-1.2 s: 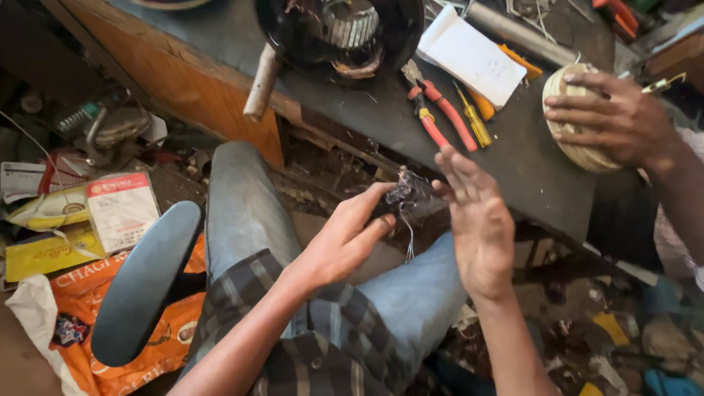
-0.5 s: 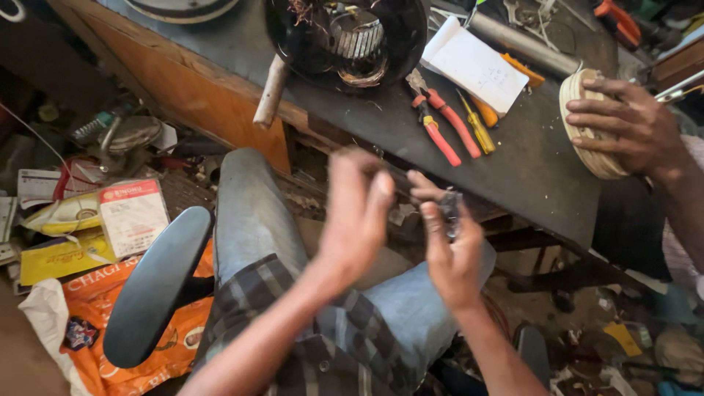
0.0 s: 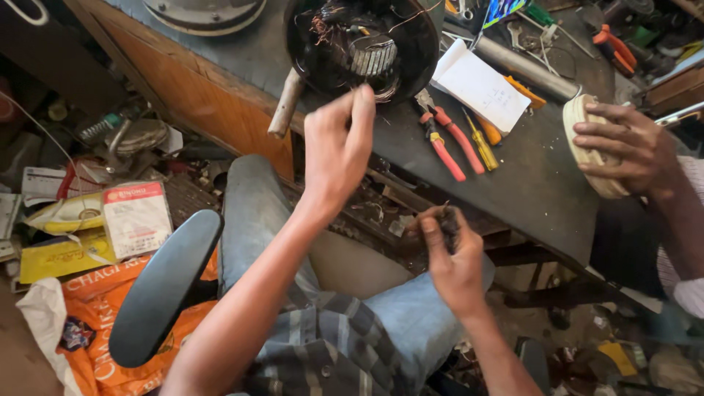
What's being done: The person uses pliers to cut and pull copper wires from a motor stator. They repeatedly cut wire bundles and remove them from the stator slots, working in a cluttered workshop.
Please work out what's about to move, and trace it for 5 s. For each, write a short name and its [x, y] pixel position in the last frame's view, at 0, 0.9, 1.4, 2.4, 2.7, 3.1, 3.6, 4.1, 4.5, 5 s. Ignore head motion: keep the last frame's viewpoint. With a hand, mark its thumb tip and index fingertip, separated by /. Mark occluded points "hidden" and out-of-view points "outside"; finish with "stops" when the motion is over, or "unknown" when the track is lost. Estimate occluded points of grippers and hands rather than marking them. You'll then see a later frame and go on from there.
dark bundle of burnt wire: [448, 225] [423, 211] [401, 209] [391, 233] [396, 231] [380, 232] [387, 230] [381, 224] [396, 243] [390, 238]
left hand: [369, 96]/[362, 127] [421, 249]/[405, 211] [390, 228]/[387, 199] [383, 246]/[374, 237] [381, 241]/[374, 230] [369, 244]/[364, 233] [373, 238]/[366, 230] [372, 223]/[361, 249] [379, 241]/[366, 261] [371, 261]/[371, 242]
right hand: [426, 217]/[423, 220] [426, 214]/[418, 213] [407, 227]/[409, 216] [396, 246]/[396, 220] [397, 222]/[400, 236] [383, 259]/[388, 212] [399, 234]/[391, 234] [387, 244]/[392, 222] [391, 252]/[399, 224] [396, 232]/[397, 239]

